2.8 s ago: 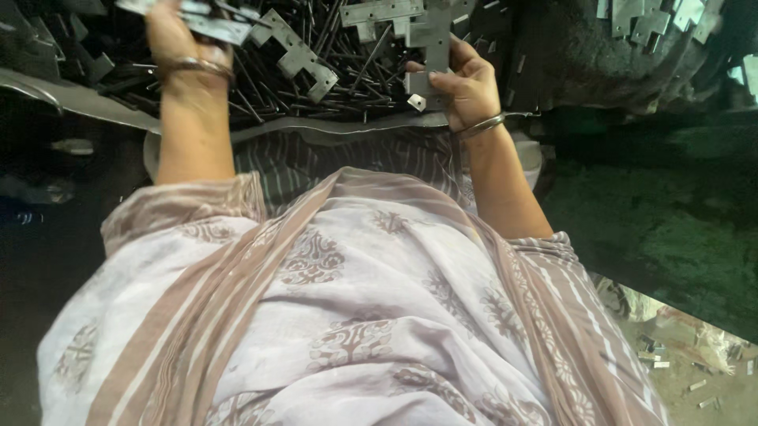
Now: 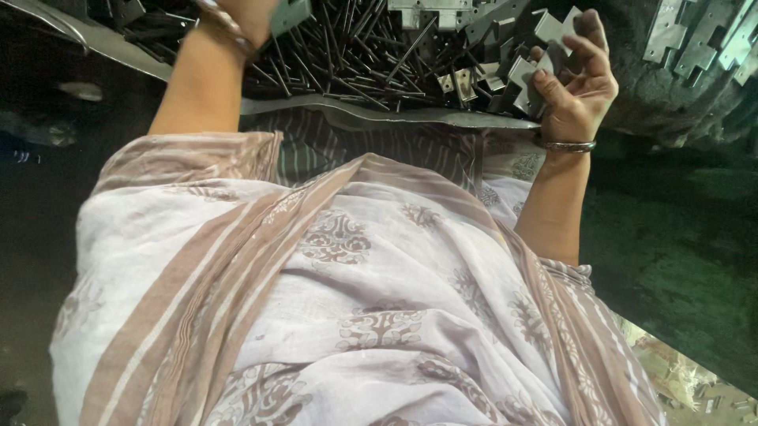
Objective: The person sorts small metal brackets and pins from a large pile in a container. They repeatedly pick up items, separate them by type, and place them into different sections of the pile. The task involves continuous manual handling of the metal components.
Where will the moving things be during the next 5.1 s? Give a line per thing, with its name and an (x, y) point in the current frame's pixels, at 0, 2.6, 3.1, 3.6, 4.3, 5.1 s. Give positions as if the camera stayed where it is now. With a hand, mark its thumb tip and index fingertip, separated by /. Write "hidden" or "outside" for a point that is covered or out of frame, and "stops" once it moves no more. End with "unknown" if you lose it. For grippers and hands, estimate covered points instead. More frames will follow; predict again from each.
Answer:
long U-shaped metal tongs: (45, 24) outside outside outside outside (466, 31)
left hand: (309, 14)/(312, 13) (128, 26)/(114, 1) (384, 62)/(385, 29) outside (353, 51)/outside (412, 77)/(420, 13)
right hand: (536, 72)/(569, 36) outside outside outside (441, 9)/outside (507, 97)/(516, 20)

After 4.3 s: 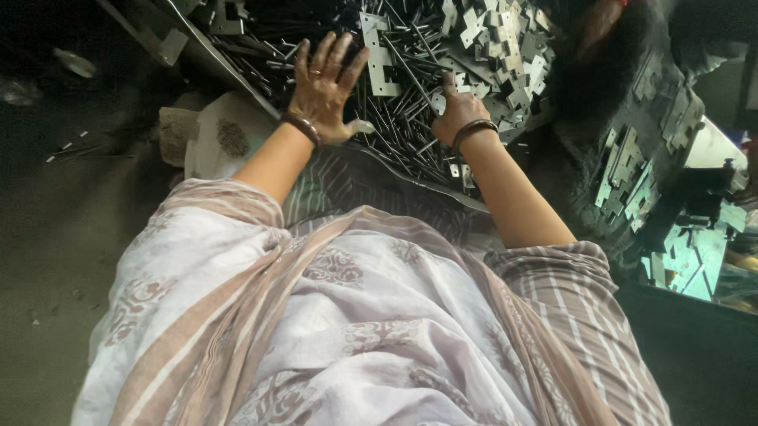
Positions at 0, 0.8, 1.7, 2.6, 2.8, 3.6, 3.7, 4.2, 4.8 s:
long U-shaped metal tongs: (420, 65) (452, 143) outside (397, 55) (463, 79) outside outside (368, 79) (471, 124)
left hand: (370, 127)/(365, 41) (410, 161)/(429, 120) (319, 66)/(293, 19) (328, 63)/outside (332, 74)/outside (304, 63)/(252, 9) (302, 57)/(250, 2) (322, 83)/(280, 5) (378, 170)/(377, 107)
right hand: (441, 122)/(451, 70) (473, 198)/(488, 148) outside (462, 120)/(455, 62) (496, 148)/(507, 90) (255, 15)/outside (291, 34)/outside (456, 132)/(431, 74) (470, 178)/(470, 145)

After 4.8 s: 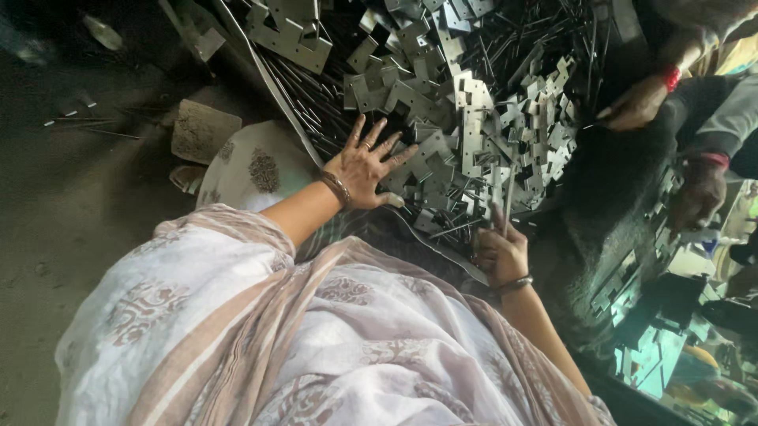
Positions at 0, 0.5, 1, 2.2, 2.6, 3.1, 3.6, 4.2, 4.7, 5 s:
long U-shaped metal tongs: (502, 189) outside (440, 49) (337, 20) (284, 73) stops
left hand: (402, 207)/(415, 148) (397, 193)/(404, 148) (394, 184)/(408, 122) (400, 173)/(408, 123) (387, 164)/(400, 125) (378, 177)/(398, 150) (412, 107)/(431, 81) (421, 111)/(433, 82) unknown
right hand: (485, 233)/(489, 201) (431, 21)/outside (459, 113)/(468, 68) (349, 98)/(387, 40) (378, 172)/(385, 120) (501, 250)/(521, 238) (475, 208)/(481, 191) (520, 225)/(528, 224) (513, 217)/(520, 215) (507, 227)/(517, 226)

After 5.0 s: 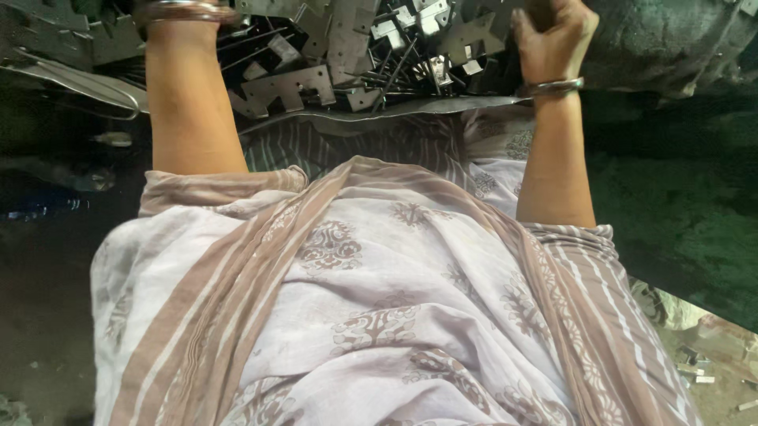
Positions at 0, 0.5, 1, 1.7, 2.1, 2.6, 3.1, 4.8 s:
notched steel hinge plate: (474, 35) (477, 33) (459, 29) (400, 40) (399, 52) hidden hidden hidden
notched steel hinge plate: hidden (269, 38) (244, 27) (336, 78) (379, 40) (272, 85) (283, 67) hidden
right hand: (510, 20)/(519, 9) (492, 41)/(497, 15) (454, 56)/(455, 29) (411, 57)/(390, 59) (429, 88)/(419, 38) unknown

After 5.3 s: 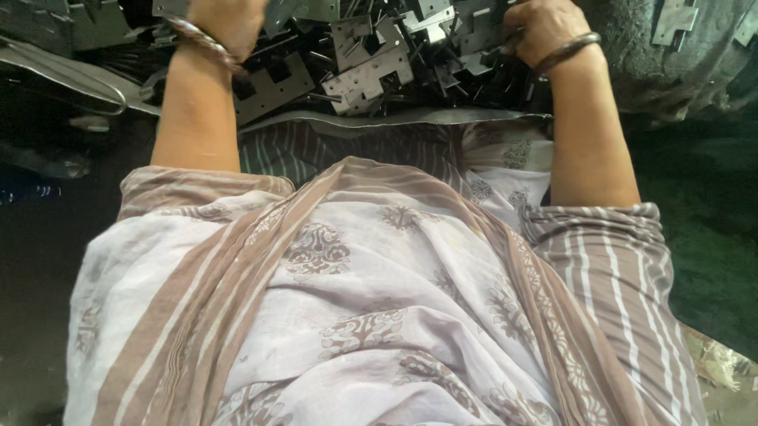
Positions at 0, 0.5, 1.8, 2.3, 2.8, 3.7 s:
left hand: (300, 21)/(288, 9) (288, 45)/(293, 37) (329, 74)/(314, 38) (364, 52)/(365, 44) (370, 45)/(346, 14) (399, 33)/(413, 25)
right hand: (511, 46)/(510, 28) (586, 23)/(577, 24) unknown

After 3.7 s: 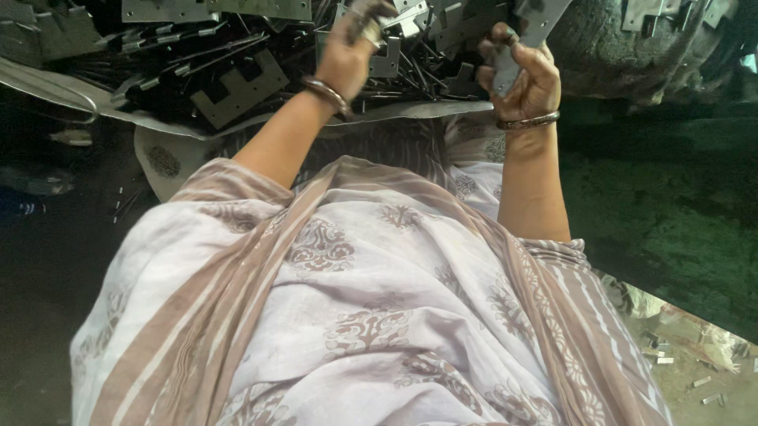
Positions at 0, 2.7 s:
left hand: (371, 33)/(385, 23) (321, 0)/outside
right hand: (521, 48)/(518, 13) (469, 35)/(473, 13)

